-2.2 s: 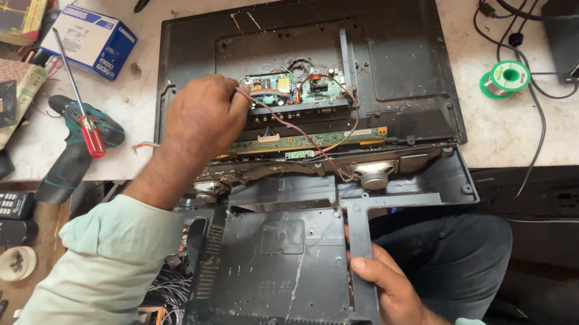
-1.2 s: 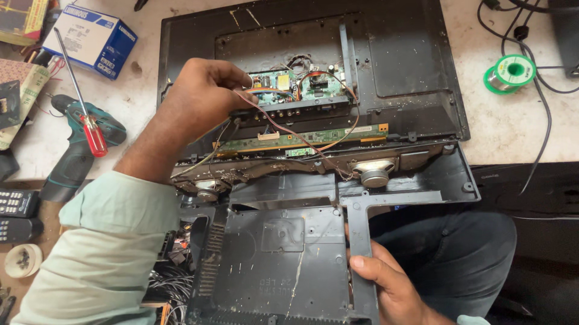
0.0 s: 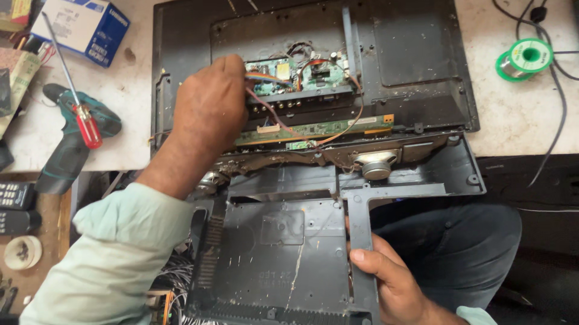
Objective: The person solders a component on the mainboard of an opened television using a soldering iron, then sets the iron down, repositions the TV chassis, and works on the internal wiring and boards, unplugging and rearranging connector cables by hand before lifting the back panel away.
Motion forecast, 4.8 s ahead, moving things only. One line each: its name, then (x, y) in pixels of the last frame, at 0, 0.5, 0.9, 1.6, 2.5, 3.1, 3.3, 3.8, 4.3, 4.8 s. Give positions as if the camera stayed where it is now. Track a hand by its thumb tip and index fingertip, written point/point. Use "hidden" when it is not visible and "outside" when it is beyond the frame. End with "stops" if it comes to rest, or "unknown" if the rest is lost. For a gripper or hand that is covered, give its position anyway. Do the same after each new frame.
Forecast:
black plastic TV back panel: (306, 218) (305, 222) (308, 222) (309, 225) (310, 226) (310, 227) (312, 231) (317, 228) stops
rainbow ribbon cable: (256, 77) (249, 68) (240, 62) (217, 15) (187, 31) (201, 57) (194, 47) (199, 69) stops
pink and white speaker wire with connector: (269, 108) (264, 102) (260, 105) (253, 123) stops
left hand: (242, 86)/(234, 81) (244, 77)/(240, 63) (238, 68)/(234, 54) outside (220, 38)/(221, 36) (242, 90)/(232, 70) (235, 66)/(230, 60) (240, 83)/(228, 72) (242, 73)/(247, 77) (249, 71)/(240, 65)
right hand: (360, 253)/(328, 226) (360, 255)/(328, 234) (363, 255)/(332, 234) (365, 255)/(337, 236) (363, 258)/(338, 233) (364, 259)/(339, 233) (368, 269)/(342, 238) (376, 264)/(348, 230) (382, 264)/(354, 229) (383, 270)/(352, 230)

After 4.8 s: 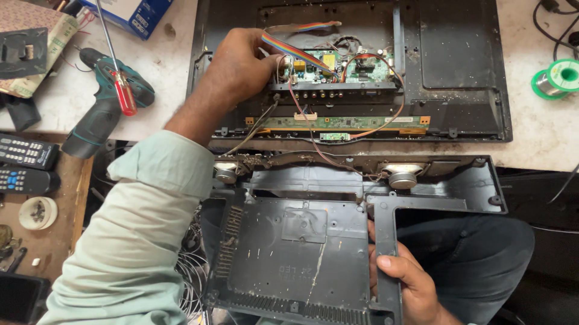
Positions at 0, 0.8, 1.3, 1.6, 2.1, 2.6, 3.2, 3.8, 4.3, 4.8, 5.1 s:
black plastic TV back panel: (328, 220) (332, 220) (345, 217) (337, 212) (333, 211) (326, 212) (327, 217) (320, 222) (314, 222) (317, 224) (339, 228)
pink and white speaker wire with connector: (295, 101) (295, 101) (295, 101) (295, 101) (295, 101) (307, 97) (291, 93) (285, 96) (275, 102) stops
left hand: (281, 59)/(271, 53) (279, 60)/(271, 60) (274, 70)/(267, 68) (264, 99)/(257, 95) (271, 49)/(269, 49) (269, 63)/(256, 63) (277, 69)/(268, 68) (269, 60)/(261, 71) (278, 62)/(274, 69) (266, 62)/(262, 77) (271, 66)/(262, 80)
right hand: (390, 261)/(360, 224) (394, 260)/(361, 225) (412, 261)/(375, 220) (402, 251)/(369, 215) (394, 253)/(357, 213) (388, 254)/(354, 216) (388, 259)/(354, 225) (381, 264)/(346, 224) (372, 267)/(338, 227) (379, 268)/(339, 229) (410, 275)/(369, 229)

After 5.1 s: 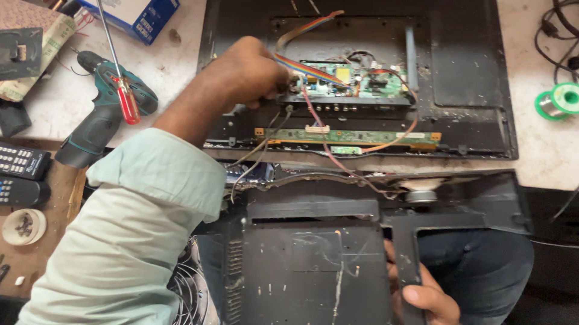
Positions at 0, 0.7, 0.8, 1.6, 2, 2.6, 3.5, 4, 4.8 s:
black plastic TV back panel: (344, 241) (372, 252) (373, 256) (358, 257) (358, 257) (357, 259) (346, 262) (341, 260) (353, 255)
left hand: (282, 77)/(271, 90) (312, 84)/(293, 101) (312, 84)/(298, 99) (297, 82)/(292, 98) (287, 83)/(295, 74) (293, 95)/(298, 85) (293, 85)/(293, 79) (289, 87)/(287, 79) (292, 87)/(286, 85)
right hand: (418, 290)/(373, 242) (442, 303)/(427, 250) (442, 305)/(427, 253) (435, 307)/(423, 252) (434, 305)/(422, 253) (431, 306)/(420, 257) (426, 311)/(409, 266) (421, 314)/(401, 260) (431, 312)/(410, 257)

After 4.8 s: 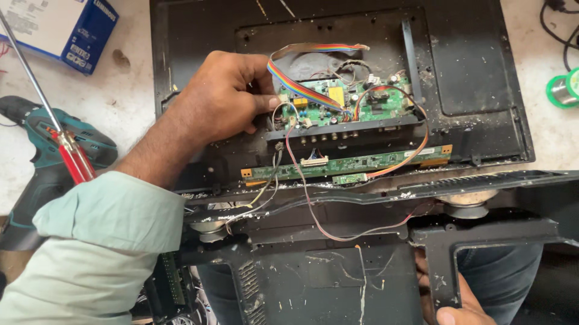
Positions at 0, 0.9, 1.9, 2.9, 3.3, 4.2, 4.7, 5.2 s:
black plastic TV back panel: (362, 256) (357, 252) (362, 251) (366, 261) (357, 260) (332, 244) (320, 246) (309, 241)
pink and white speaker wire with connector: (294, 161) (298, 156) (299, 122) (301, 125) (292, 127) (289, 135) (291, 124) (278, 117)
left hand: (278, 100)/(270, 98) (271, 107)/(270, 119) (228, 126)/(225, 131) (226, 132)/(227, 122) (190, 170)/(200, 170) (222, 177)/(219, 161) (253, 130)/(248, 123) (256, 96)/(256, 91)
right hand: (450, 309)/(417, 248) (446, 299)/(413, 237) (455, 301)/(416, 231) (460, 306)/(423, 240) (440, 306)/(395, 246) (374, 256)/(357, 226) (358, 263)/(344, 233) (346, 265)/(333, 236)

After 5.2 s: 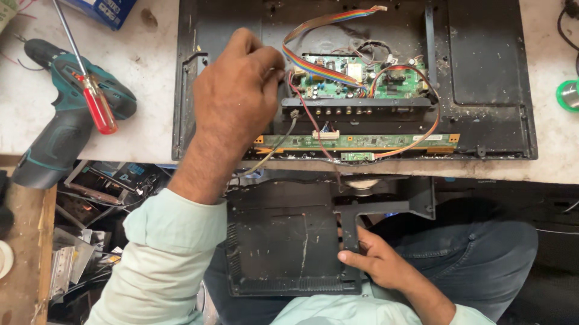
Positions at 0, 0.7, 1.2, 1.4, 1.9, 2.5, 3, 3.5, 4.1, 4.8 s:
black plastic TV back panel: (308, 227) (279, 233) stops
rainbow ribbon cable: (286, 49) (286, 49) (286, 49) (291, 47) (291, 39) (300, 17) (304, 7) (303, 8) (301, 10) (289, 38)
pink and white speaker wire with connector: (297, 92) (302, 100) (310, 99) (312, 101) (311, 99) (305, 98) (305, 98) (305, 98) (305, 98) (308, 118)
grey power cable with white connector: (294, 120) (294, 120) (294, 120) (294, 120) (295, 120) (292, 117) (284, 97) (279, 95) (276, 91) (247, 115)
left hand: (277, 73)/(277, 68) (286, 72)/(276, 79) (294, 65)/(279, 77) (293, 63)/(277, 75) (290, 62)/(271, 77) (259, 69)/(263, 67) (298, 68)/(284, 58) (294, 68)/(278, 56) (293, 48)/(275, 34) (254, 150)/(245, 136)
right hand: (341, 257)/(331, 228) (346, 270)/(343, 227) (308, 131)/(308, 48) (308, 119)/(315, 54) (295, 19)/(309, 51) (306, 49)/(324, 52) (312, 42)/(326, 47) (311, 42)/(322, 46) (308, 43)/(325, 44) (290, 88)/(301, 87)

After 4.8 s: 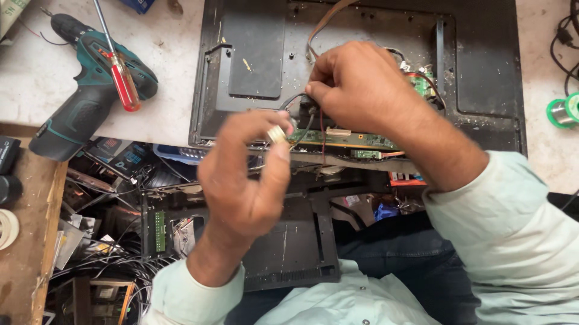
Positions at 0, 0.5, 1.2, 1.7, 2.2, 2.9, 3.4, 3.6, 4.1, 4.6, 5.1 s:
black plastic TV back panel: (280, 222) (280, 222) (282, 231) (289, 235) (282, 241) (276, 242) (274, 241) (273, 241) (275, 240) (265, 239) (261, 233)
pink and white speaker wire with connector: (320, 117) (278, 150) (268, 246) (264, 263) (251, 291) (241, 304) (241, 299) (243, 299) (243, 302) (250, 295) (265, 292)
grey power cable with white connector: (291, 102) (285, 90) (311, 93) (302, 96) (298, 94) (299, 97) (288, 92) (294, 103) (301, 106) stops
left hand: (279, 138)/(274, 125) (280, 152)/(267, 156) (329, 55)/(322, 44) (302, 72)/(297, 64) (308, 68)/(301, 63) (311, 69)/(307, 59) (281, 69)/(271, 64) (293, 65)/(283, 63) (284, 56)/(283, 45) (227, 129)/(218, 116) (207, 253)/(200, 232)
right hand: (308, 87)/(317, 87) (286, 149)/(288, 144) (287, 258)/(288, 253) (287, 288)/(287, 283) (268, 323)/(262, 318) outside outside/(256, 322) outside/(258, 322) outside/(266, 323) outside/(259, 324) outside/(280, 315)

